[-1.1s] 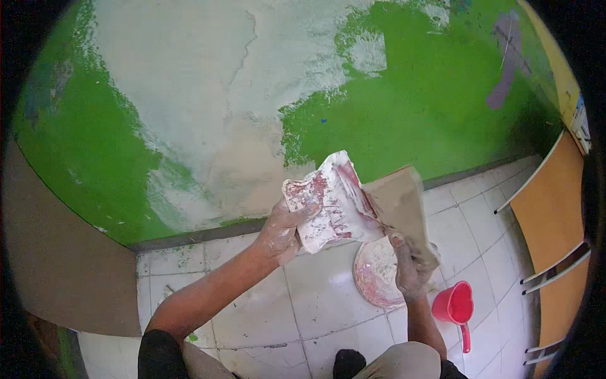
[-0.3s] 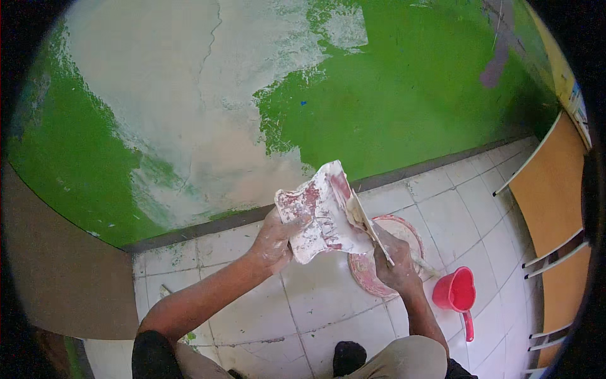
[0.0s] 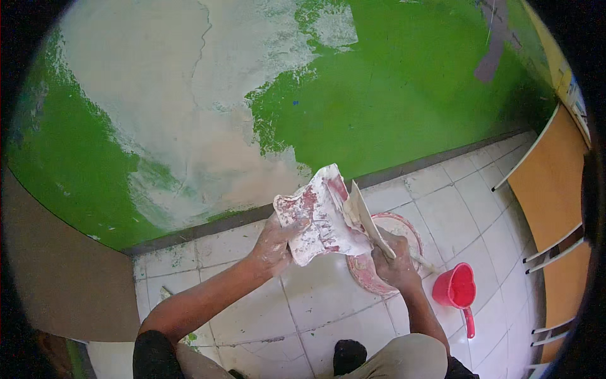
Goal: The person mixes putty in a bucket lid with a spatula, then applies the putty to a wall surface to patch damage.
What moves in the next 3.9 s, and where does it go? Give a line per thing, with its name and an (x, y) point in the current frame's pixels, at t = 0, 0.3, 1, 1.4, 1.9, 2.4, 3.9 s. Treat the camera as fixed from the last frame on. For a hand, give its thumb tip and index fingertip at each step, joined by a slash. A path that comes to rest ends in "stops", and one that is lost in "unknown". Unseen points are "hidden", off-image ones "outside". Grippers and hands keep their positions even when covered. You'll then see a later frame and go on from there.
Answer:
putty-caked scraper with curved edges: (321, 216) (328, 215) (346, 222) (354, 199) (365, 205) (373, 198) (379, 224)
wide flat red putty scraper: (368, 220) (376, 213) (392, 234) (401, 231) (411, 224) (402, 225) (431, 216)
left hand: (308, 222)/(313, 201) (314, 219)/(319, 201) (332, 225)/(336, 208) (334, 206)/(338, 187) (354, 211)/(351, 195) (362, 203)/(359, 188) (371, 221)/(371, 219)
right hand: (374, 248)/(366, 228) (372, 251)/(375, 234) (368, 265)/(368, 250) (376, 263)/(380, 254) (392, 252)/(398, 234) (382, 252)/(382, 237) (449, 204)/(449, 198)

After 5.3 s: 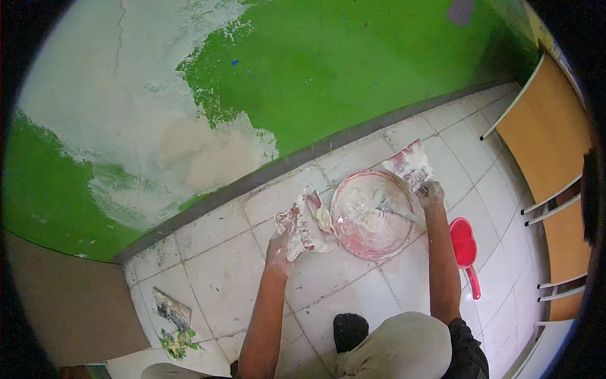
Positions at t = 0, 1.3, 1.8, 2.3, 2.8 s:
putty-caked scraper with curved edges: (306, 226) (235, 283) (321, 242) (351, 209) (351, 158)
wide flat red putty scraper: (409, 165) hidden (263, 229) stops
left hand: (291, 225)/(299, 216) (201, 292)/(215, 274) (301, 257)/(303, 246) (338, 213)/(340, 202) (345, 159)/(347, 157)
right hand: (424, 182)/(424, 178) (355, 277)/(350, 271) (414, 270)/(412, 268) (424, 234)/(420, 231) (416, 155)/(418, 150)

